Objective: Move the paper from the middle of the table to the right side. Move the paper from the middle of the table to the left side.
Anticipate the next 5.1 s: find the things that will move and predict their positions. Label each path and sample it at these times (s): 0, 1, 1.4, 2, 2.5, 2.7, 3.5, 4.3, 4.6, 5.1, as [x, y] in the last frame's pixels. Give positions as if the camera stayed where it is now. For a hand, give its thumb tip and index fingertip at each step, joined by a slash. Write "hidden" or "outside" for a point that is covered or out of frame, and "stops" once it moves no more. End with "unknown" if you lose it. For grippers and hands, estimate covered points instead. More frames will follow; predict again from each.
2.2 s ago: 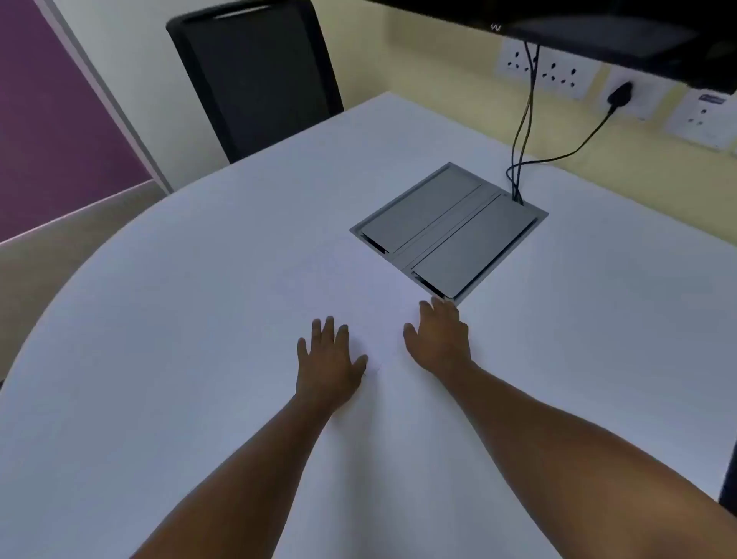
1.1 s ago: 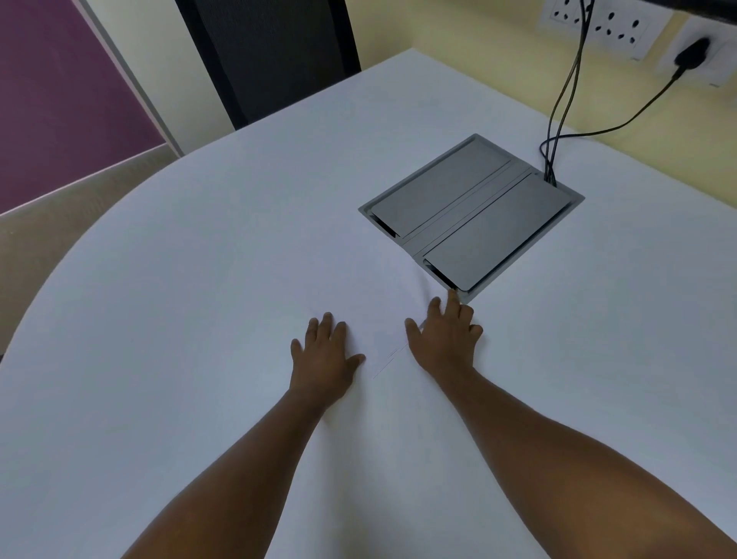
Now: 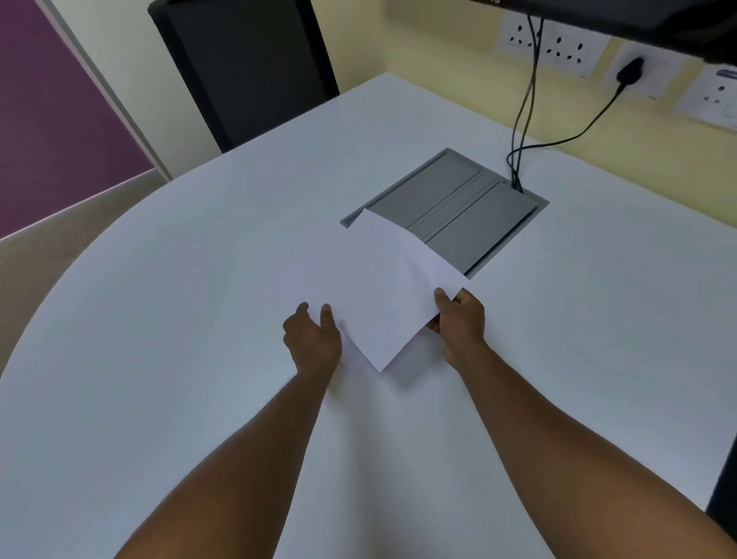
white paper sheet: [378, 288] [566, 318] [606, 325] [611, 328] [616, 332] [641, 338] stops
white paper sheet: [294, 277] [294, 277] [294, 277] [294, 277] [294, 277] [294, 277] [294, 277] [294, 277] [294, 277] [346, 292]
left hand: [325, 306]/[305, 304] [490, 309]/[485, 308] [532, 325]/[533, 328] [540, 338]/[535, 341] [543, 336]/[543, 345] [542, 332]/[547, 346] [466, 322]/[462, 330] [352, 332]/[330, 318] [353, 339]/[329, 326] [351, 339]/[328, 322]
right hand: [438, 292]/[434, 302] [648, 334]/[640, 329] [691, 349]/[703, 360] [693, 346]/[694, 350] [690, 348]/[698, 347] [692, 351]/[699, 349] [599, 318]/[606, 307] [413, 308]/[427, 301] [406, 310]/[429, 299] [392, 275]/[410, 277]

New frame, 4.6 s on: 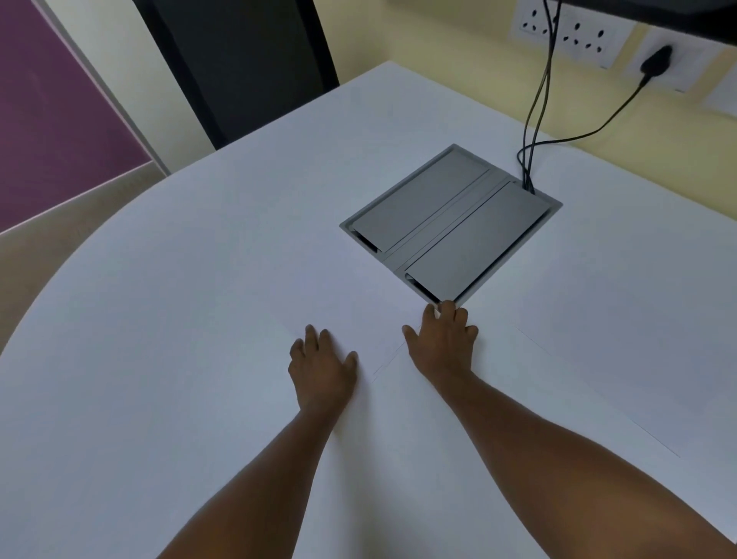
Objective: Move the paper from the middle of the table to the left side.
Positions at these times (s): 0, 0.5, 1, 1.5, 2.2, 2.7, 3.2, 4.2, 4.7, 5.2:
white paper sheet: [349, 297] [344, 299] [325, 292] [268, 301] [164, 413] [157, 437] [159, 453] [153, 463] stops
left hand: [352, 355]/[327, 340] [350, 355]/[325, 336] [317, 342]/[267, 332] [210, 375]/[228, 388] [50, 479]/[60, 463] [27, 488]/[19, 502] [27, 507]/[28, 525] [14, 532]/outside outside unknown
right hand: [408, 324]/[434, 311] [394, 288]/[413, 288] [392, 294]/[390, 287] [314, 344]/[311, 335] [236, 367]/[252, 367] [241, 405]/[245, 422] [234, 432]/[239, 423] [205, 466]/[222, 436] outside/[94, 537] outside

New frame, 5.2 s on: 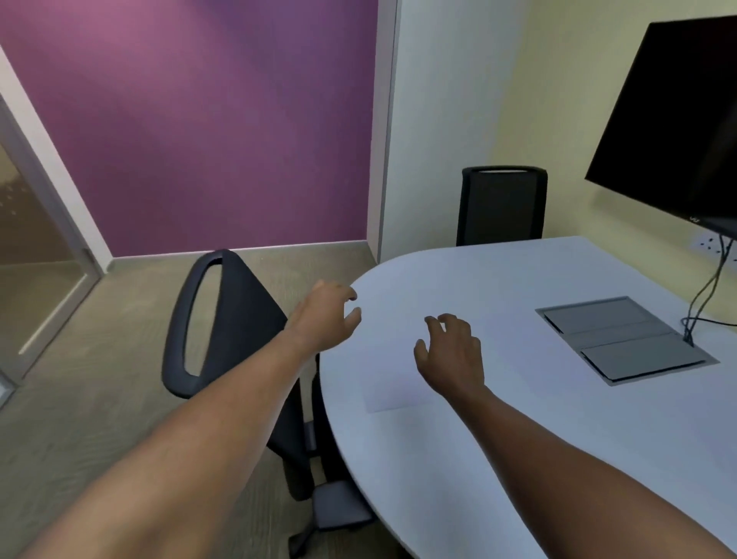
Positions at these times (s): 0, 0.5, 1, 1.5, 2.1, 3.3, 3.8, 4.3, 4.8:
left hand: [359, 304]/[352, 299] [283, 294]/[293, 275] [272, 249]/[284, 237] [265, 207]/[276, 198] [281, 173]/[293, 158] [432, 179]/[443, 176] [483, 219]/[499, 217] [509, 271]/[525, 273] [512, 306]/[526, 308]
right hand: [422, 342]/[430, 323] [333, 315]/[351, 292] [316, 276]/[335, 259] [304, 225]/[323, 212] [306, 182]/[325, 168] [434, 196]/[451, 191] [482, 239]/[498, 244] [498, 291]/[509, 304] [488, 317]/[495, 330]

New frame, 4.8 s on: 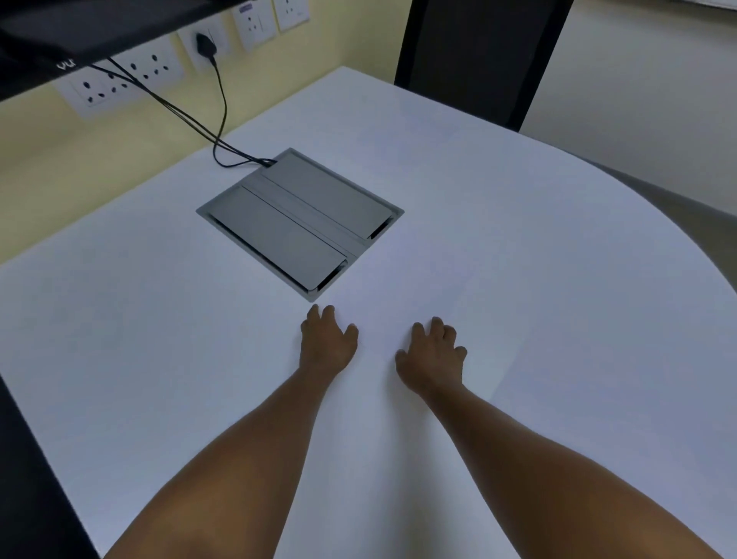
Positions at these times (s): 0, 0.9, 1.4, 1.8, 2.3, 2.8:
white paper sheet: [397, 294] [385, 301] [309, 298] [226, 331] [173, 361] [174, 370]
left hand: [351, 323]/[327, 308] [315, 323]/[315, 316] [224, 325]/[218, 311] [113, 347]/[112, 364] [57, 376]/[65, 381] [56, 390]/[60, 390]
right hand: [406, 349]/[420, 333] [394, 343]/[421, 335] [338, 324]/[346, 332] [259, 339]/[264, 350] [214, 372]/[208, 381] [208, 379]/[208, 393]

